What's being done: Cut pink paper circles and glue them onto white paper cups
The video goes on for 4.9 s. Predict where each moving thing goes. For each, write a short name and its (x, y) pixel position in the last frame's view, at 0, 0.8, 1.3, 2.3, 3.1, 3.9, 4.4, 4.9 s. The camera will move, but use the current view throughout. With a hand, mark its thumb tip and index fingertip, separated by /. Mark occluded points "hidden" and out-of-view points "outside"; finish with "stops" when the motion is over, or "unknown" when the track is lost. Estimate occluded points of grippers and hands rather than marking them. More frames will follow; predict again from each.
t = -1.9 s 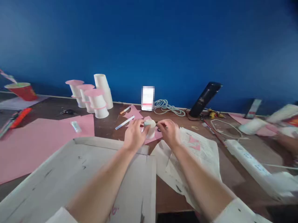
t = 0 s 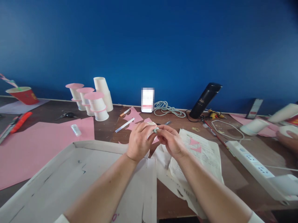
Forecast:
teal glue stick: (156, 130) (154, 130) (154, 130) (153, 129) (154, 129) (154, 132) (154, 131) (146, 125)
left hand: (157, 132)/(157, 127) (157, 131)/(157, 127) (154, 131)/(156, 126) (154, 130)/(154, 126) (154, 131)/(156, 125) (155, 132)/(159, 128) (156, 132)/(158, 128) (147, 127)/(147, 124)
right hand: (157, 129)/(155, 131) (157, 128)/(154, 130) (155, 129)/(157, 128) (159, 126)/(158, 124) (156, 130)/(155, 131) (156, 131)/(158, 134) (156, 130)/(158, 134) (160, 127)/(161, 128)

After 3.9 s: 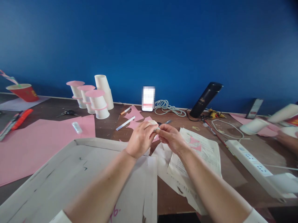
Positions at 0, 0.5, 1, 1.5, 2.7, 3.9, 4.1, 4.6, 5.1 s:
teal glue stick: (155, 130) (155, 129) (147, 123) (148, 125) (154, 126) (155, 129) (155, 129) (155, 127) (156, 129)
left hand: (156, 131)/(160, 126) (157, 130)/(159, 126) (148, 125)/(148, 122) (149, 127)/(149, 125) (154, 128)/(156, 123) (155, 129)/(158, 124) (155, 130)/(157, 125) (155, 129)/(156, 124) (156, 130)/(158, 125)
right hand: (157, 129)/(159, 132) (157, 128)/(158, 132) (161, 125)/(162, 127) (160, 127)/(159, 128) (157, 129)/(155, 130) (158, 127)/(157, 132) (158, 126)/(157, 132) (161, 125)/(160, 135) (158, 128)/(157, 132)

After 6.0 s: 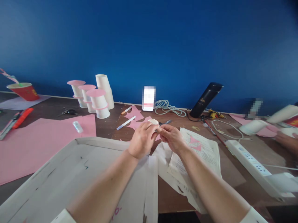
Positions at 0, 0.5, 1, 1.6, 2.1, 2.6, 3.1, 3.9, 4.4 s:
teal glue stick: (156, 131) (144, 119) (147, 123) (147, 123) (143, 122) (145, 123) (150, 124) stops
short white paper cup: (154, 124) (154, 124) (154, 124) (154, 124) (152, 128) (154, 130) stops
left hand: (157, 130)/(159, 128) (146, 121)/(144, 118) (147, 127)/(147, 123) (147, 127)/(147, 123) (146, 122)/(144, 122) (149, 124)/(145, 124) (151, 127)/(149, 123) (151, 128)/(149, 125) (152, 128)/(150, 126)
right hand: (157, 128)/(158, 133) (164, 123)/(165, 126) (157, 126)/(157, 129) (156, 129)/(158, 132) (158, 125)/(160, 127) (160, 123)/(158, 126) (164, 125)/(164, 127) (162, 127)/(162, 131) (162, 127)/(162, 128)

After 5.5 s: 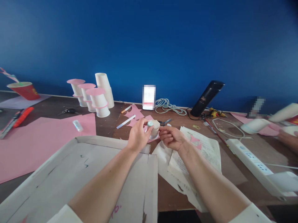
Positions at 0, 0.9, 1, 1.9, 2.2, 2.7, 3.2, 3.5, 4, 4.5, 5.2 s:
teal glue stick: (150, 123) (150, 124) (150, 123) (151, 124) (151, 124) (151, 124) (151, 124) (151, 124) (151, 124) (148, 121) (138, 125)
left hand: (152, 126)/(150, 124) (153, 127)/(151, 124) (153, 126)/(150, 124) (153, 127)/(151, 124) (153, 126)/(151, 123) (153, 126)/(151, 124) (153, 126)/(151, 123) (153, 126)/(151, 124) (153, 127)/(151, 124) (151, 123)/(149, 119) (137, 127)/(138, 127)
right hand: (159, 128)/(165, 130) (163, 125)/(166, 125) (163, 125)/(165, 124) (163, 129)/(159, 128) (164, 128)/(161, 128) (164, 128)/(161, 128) (164, 128)/(161, 129) (165, 127)/(165, 125) (160, 126)/(165, 129) (167, 125)/(165, 119) (174, 121)/(175, 119)

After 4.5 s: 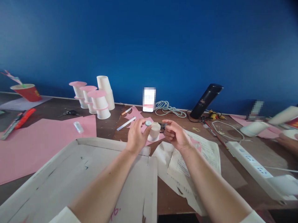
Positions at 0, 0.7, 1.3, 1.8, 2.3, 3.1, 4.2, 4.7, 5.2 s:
teal glue stick: (148, 123) (138, 127) (144, 128) (144, 128) (144, 128) hidden hidden hidden hidden
short white paper cup: (154, 131) (154, 131) (154, 131) (154, 131) (157, 130) (178, 124) stops
jagged pink paper sheet: (149, 140) (149, 140) (149, 140) (149, 140) (149, 140) (149, 140) (148, 130) (145, 121) (139, 112)
black-handled scissors: (162, 128) (162, 128) (162, 128) (162, 128) (162, 128) (162, 128) (152, 130) (154, 129) (159, 120)
left hand: (151, 125)/(149, 122) (137, 129)/(138, 129) (136, 130)/(138, 126) (141, 129)/(145, 123) (143, 128)/(144, 121) (128, 129)/(127, 126) (140, 137)/(137, 126) (133, 125)/(132, 119) (131, 119)/(128, 120)
right hand: (166, 127)/(164, 122) (174, 123)/(174, 122) (171, 124)/(171, 123) (163, 126)/(166, 118) (152, 135)/(161, 117) (173, 126)/(186, 117) (151, 132)/(157, 131) (157, 134)/(158, 128) (161, 127)/(164, 119)

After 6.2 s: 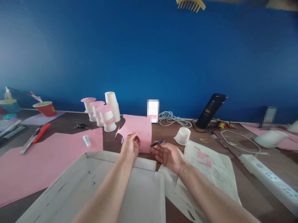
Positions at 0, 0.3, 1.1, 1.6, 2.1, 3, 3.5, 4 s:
jagged pink paper sheet: (138, 129) (140, 132) (144, 127) (147, 130) (148, 130) (141, 125) stops
black-handled scissors: (158, 143) (160, 142) (158, 152) (158, 154) (158, 155) (159, 146) (162, 144) (162, 144)
left hand: (138, 132)/(135, 133) (138, 133)/(135, 134) (138, 128)/(135, 132) (143, 131)/(139, 135) (147, 132)/(143, 136) (142, 132)/(139, 134) (143, 131)/(142, 134) (146, 132)/(144, 135)
right hand: (160, 145)/(156, 142) (161, 142)/(160, 141) (156, 158)/(155, 159) (155, 160)/(151, 156) (155, 159)/(151, 158) (157, 145)/(152, 146) (157, 144)/(153, 145) (156, 144)/(156, 149)

